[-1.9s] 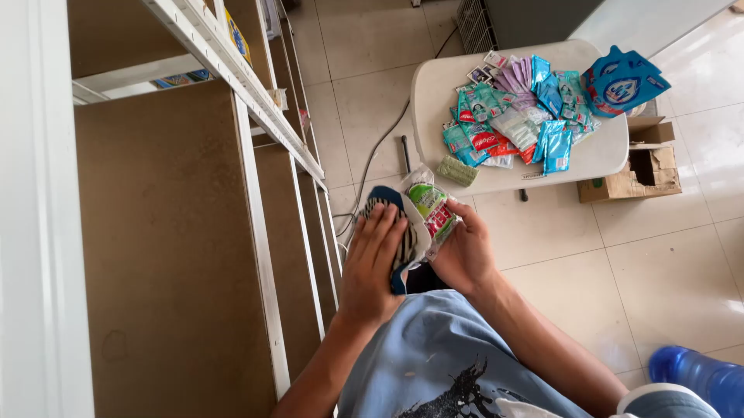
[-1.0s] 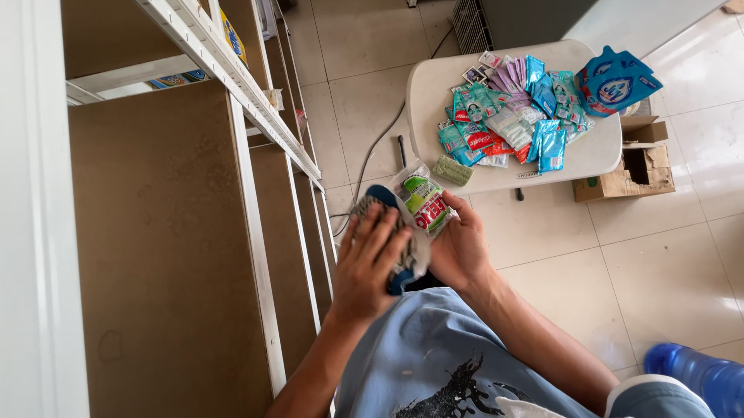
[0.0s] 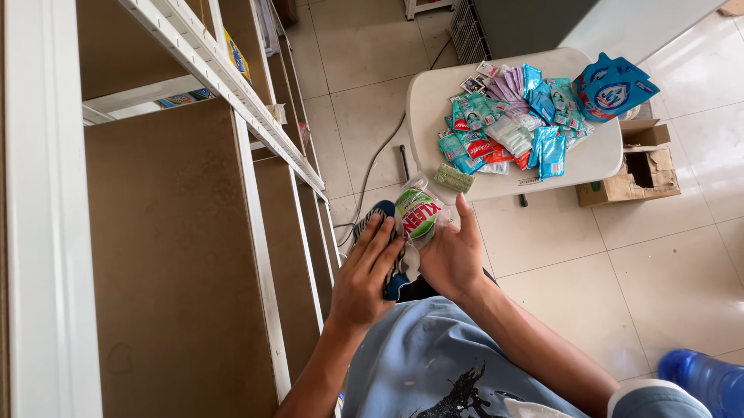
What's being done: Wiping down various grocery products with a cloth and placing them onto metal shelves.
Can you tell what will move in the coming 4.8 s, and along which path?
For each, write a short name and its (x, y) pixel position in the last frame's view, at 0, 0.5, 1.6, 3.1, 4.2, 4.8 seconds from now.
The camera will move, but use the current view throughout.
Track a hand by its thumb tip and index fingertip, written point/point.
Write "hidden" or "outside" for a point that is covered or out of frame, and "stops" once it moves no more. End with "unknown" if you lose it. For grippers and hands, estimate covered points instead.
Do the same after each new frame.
striped cloth with blue and white trim: (380, 244) (390, 244) (358, 239) (391, 251) (381, 246) (386, 256)
steel scourer packet with green label: (420, 214) (416, 220) (402, 247) (424, 237) (428, 245) (422, 236)
left hand: (407, 270)/(400, 236) (424, 282)/(413, 238) (363, 229)/(373, 219) (413, 275)/(406, 220) (415, 272)/(406, 218) (428, 283)/(420, 232)
right hand: (464, 195)/(408, 193) (450, 204)/(396, 205) (422, 238)/(391, 217) (443, 219)/(400, 213) (440, 224)/(394, 224) (447, 212)/(387, 206)

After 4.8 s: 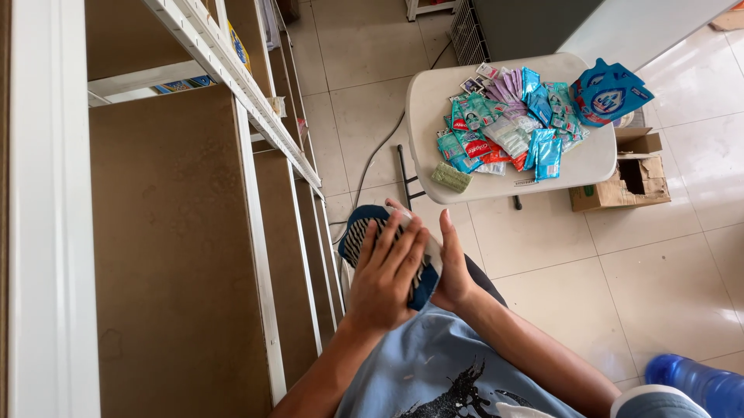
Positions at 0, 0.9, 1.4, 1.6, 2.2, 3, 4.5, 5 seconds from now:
striped cloth with blue and white trim: (389, 252) (399, 257) (393, 253) (398, 253) (399, 258) (391, 250) (376, 244) (380, 241)
steel scourer packet with green label: (425, 235) (417, 221) (416, 220) (422, 209) (426, 209) (426, 212) (415, 224) (414, 217)
left hand: (429, 280)/(424, 230) (425, 277)/(427, 237) (421, 268)/(434, 238) (417, 270)/(428, 240) (415, 276)/(419, 245) (413, 269)/(410, 231) (408, 257)/(400, 210) (411, 263)/(413, 215)
right hand: (451, 211)/(391, 203) (459, 204)/(398, 195) (457, 198)/(395, 192) (478, 188)/(414, 178) (487, 193)/(424, 181) (471, 207)/(423, 190) (428, 234)/(398, 212) (434, 214)/(392, 210)

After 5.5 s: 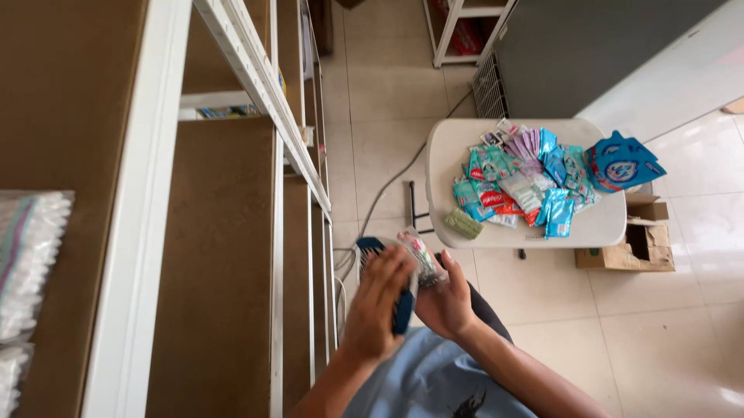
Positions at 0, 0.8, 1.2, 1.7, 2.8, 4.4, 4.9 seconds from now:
striped cloth with blue and white trim: (385, 282) (378, 282) (371, 293) (378, 288) (380, 305) hidden hidden
steel scourer packet with green label: (422, 258) (383, 221) (228, 151) outside outside hidden hidden
blue Joy dish soap pouch: (623, 167) (623, 167) (623, 167) hidden hidden (583, 201) (611, 204)
left hand: (406, 316)/(410, 261) (409, 321)/(402, 266) (385, 310)/(384, 279) (387, 304)/(391, 294) (378, 321)/(383, 291) unknown
right hand: (446, 253)/(403, 240) (428, 208)/(379, 218) (325, 151)/(267, 94) outside (74, 198)/(12, 158) (571, 227)/(585, 216) (596, 222)/(598, 217)

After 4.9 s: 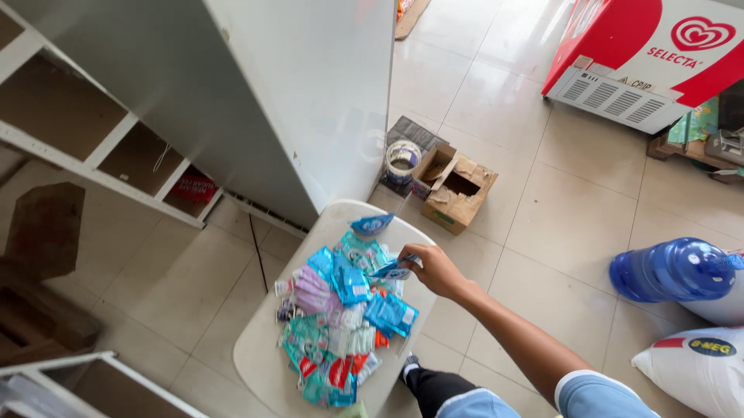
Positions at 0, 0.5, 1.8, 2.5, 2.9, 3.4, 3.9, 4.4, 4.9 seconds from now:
striped cloth with blue and white trim: hidden hidden outside outside outside outside (657, 338) (720, 175) (707, 171)
blue Joy dish soap pouch: (394, 271) outside outside outside outside outside (666, 355) (728, 215) (659, 224)
right hand: (405, 265)/(401, 259) (436, 403)/(429, 393) outside outside outside outside (742, 319)/(602, 290) outside/(665, 165) (682, 186)/(621, 180)

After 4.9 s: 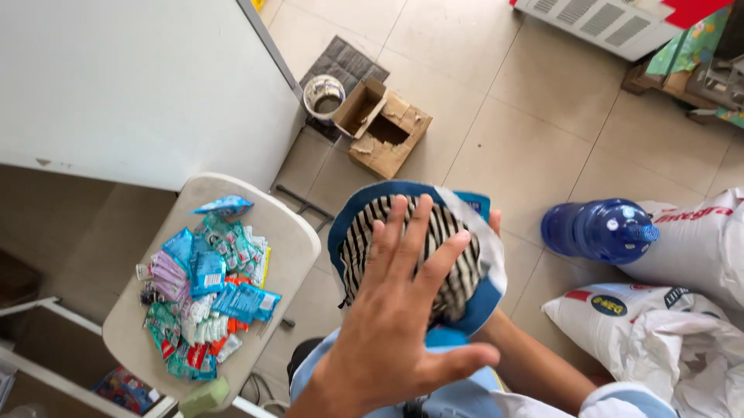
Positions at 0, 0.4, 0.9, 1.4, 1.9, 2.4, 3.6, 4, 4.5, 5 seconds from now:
striped cloth with blue and white trim: (415, 258) (432, 255) (425, 257) (413, 279) (415, 275) (397, 258) (409, 262) (409, 272) (417, 284) (420, 273)
blue Joy dish soap pouch: (463, 261) (477, 252) (472, 256) (454, 233) (467, 247) (461, 276) (461, 319) (447, 274) (428, 217) (463, 337)
left hand: (477, 337)/(444, 234) (304, 347)/(295, 356) (296, 363)/(289, 365) (462, 338)/(404, 239) (443, 325)/(406, 236) (430, 301)/(383, 219) (454, 318)/(423, 225) (451, 326)/(428, 236) (456, 343)/(440, 251) (349, 330)/(314, 259)
right hand: (500, 216)/(426, 204) (500, 206)/(433, 199) (499, 202)/(438, 198) (482, 225)/(399, 212) (489, 235)/(416, 210) (467, 250)/(416, 226) (437, 228)/(384, 213) (431, 244)/(391, 223) (432, 230)/(371, 214) (450, 245)/(412, 222)

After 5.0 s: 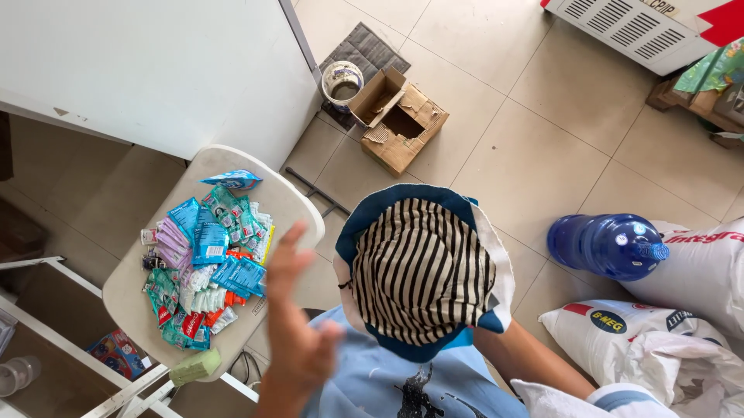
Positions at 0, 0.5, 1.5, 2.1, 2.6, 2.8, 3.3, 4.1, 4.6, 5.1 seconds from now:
striped cloth with blue and white trim: (422, 269) (423, 266) (413, 259) (373, 254) (406, 253) (406, 255) (417, 219) (403, 263) (390, 254) (408, 255)
blue Joy dish soap pouch: (460, 337) (462, 334) (453, 324) (426, 323) (447, 338) (448, 331) (402, 311) (452, 238) (431, 335) (449, 264)
left hand: (348, 319)/(318, 247) (333, 339)/(324, 345) (345, 324)/(338, 313) (417, 294)/(382, 231) (469, 299)/(446, 218) (462, 296)/(448, 223) (452, 225)/(430, 178) (446, 295)/(428, 230) (439, 284)/(418, 214) (455, 290)/(437, 217)
right hand: (455, 244)/(418, 218) (467, 260)/(432, 238) (465, 252)/(423, 232) (419, 221)/(377, 208) (435, 242)/(408, 212) (449, 230)/(408, 209) (436, 251)/(393, 257) (454, 224)/(405, 215) (434, 235)/(402, 215) (456, 217)/(408, 205)

